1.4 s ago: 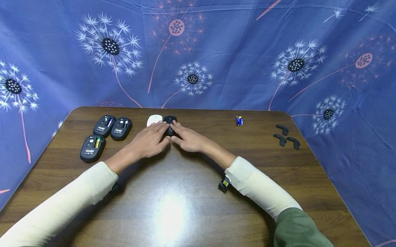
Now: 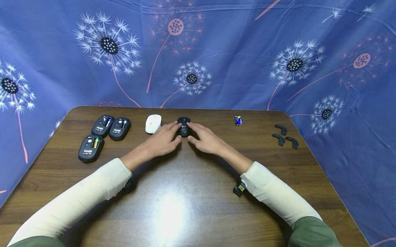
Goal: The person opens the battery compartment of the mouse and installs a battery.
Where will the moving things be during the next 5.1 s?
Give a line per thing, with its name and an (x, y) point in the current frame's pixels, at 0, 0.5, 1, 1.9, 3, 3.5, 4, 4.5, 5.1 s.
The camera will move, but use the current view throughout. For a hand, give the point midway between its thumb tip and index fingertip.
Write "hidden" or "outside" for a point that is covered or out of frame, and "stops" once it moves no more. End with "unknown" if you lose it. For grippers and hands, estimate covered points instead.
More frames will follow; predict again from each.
black wireless mouse: (184, 126) (183, 127) (184, 126) (189, 122) (188, 127) (189, 129) stops
black battery cover: hidden hidden hidden hidden (190, 116) (190, 118) (193, 113) (203, 112) (229, 120)
left hand: (184, 130) (184, 129) (185, 125) (189, 116) (190, 119) (190, 122) stops
right hand: (191, 130) (190, 130) (190, 127) (194, 116) (194, 120) (194, 121) (196, 114) (206, 114) (233, 121)

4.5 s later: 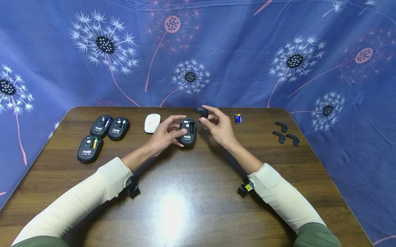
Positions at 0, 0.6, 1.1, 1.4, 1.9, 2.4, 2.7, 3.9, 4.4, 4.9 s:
black battery cover: (202, 111) (228, 118) (245, 126) (254, 130) (267, 135) (271, 139) (271, 139) hidden hidden hidden
right hand: (205, 112) (232, 119) (251, 127) (260, 130) (274, 135) (278, 141) (278, 140) (255, 123) (247, 116) (244, 115)

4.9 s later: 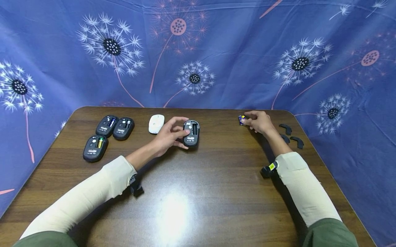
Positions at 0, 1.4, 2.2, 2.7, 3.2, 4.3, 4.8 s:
blue and yellow battery: (244, 120) (252, 123) (250, 122) (236, 125) (222, 126) (198, 129) (196, 131)
right hand: (248, 117) (256, 121) (254, 121) (239, 125) (225, 126) (201, 126) (200, 123)

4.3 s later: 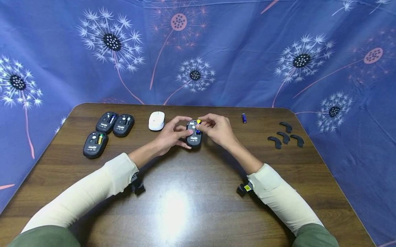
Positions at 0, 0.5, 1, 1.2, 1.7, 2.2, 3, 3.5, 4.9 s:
black wireless mouse: (194, 133) (192, 132) (193, 135) (192, 135) (188, 133) (182, 131) (158, 142) (143, 142) hidden
blue and yellow battery: (198, 126) (196, 128) (197, 131) (196, 131) (192, 130) (186, 126) (162, 137) (147, 137) hidden
left hand: (195, 125) (194, 124) (194, 126) (193, 127) (189, 125) (181, 125) (156, 135) (141, 134) (152, 123)
right hand: (201, 123) (200, 120) (199, 123) (198, 124) (194, 123) (189, 128) (165, 140) (151, 142) (165, 128)

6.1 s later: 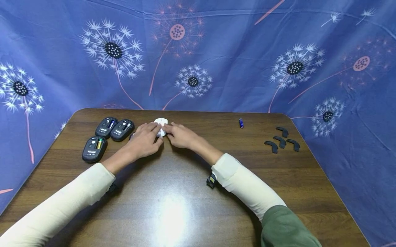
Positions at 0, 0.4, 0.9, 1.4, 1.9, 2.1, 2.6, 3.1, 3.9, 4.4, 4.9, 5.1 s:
white wireless mouse: (161, 127) (169, 130) (185, 133) (195, 135) (198, 136) (198, 136) (198, 136) (197, 136) (197, 131) (196, 136) stops
left hand: (163, 131) (171, 133) (188, 136) (198, 139) (201, 139) (201, 139) (198, 141) (197, 141) (197, 131) stops
right hand: (167, 130) (176, 134) (194, 138) (206, 139) (208, 141) (207, 140) (206, 140) (205, 140) (204, 132) (204, 129) (202, 128) (201, 126)

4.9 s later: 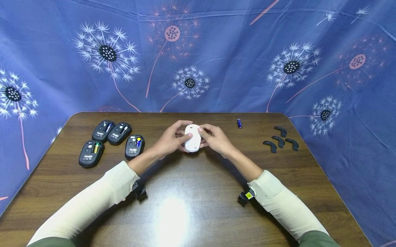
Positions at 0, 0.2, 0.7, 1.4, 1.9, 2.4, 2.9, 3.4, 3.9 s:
white battery cover: (193, 128) (193, 127) (192, 128) (192, 122) (204, 119) (219, 130) (231, 136) (241, 140) (251, 144)
right hand: (200, 130) (198, 128) (196, 130) (196, 123) (207, 118) (224, 131) (237, 136) (246, 140) (256, 143)

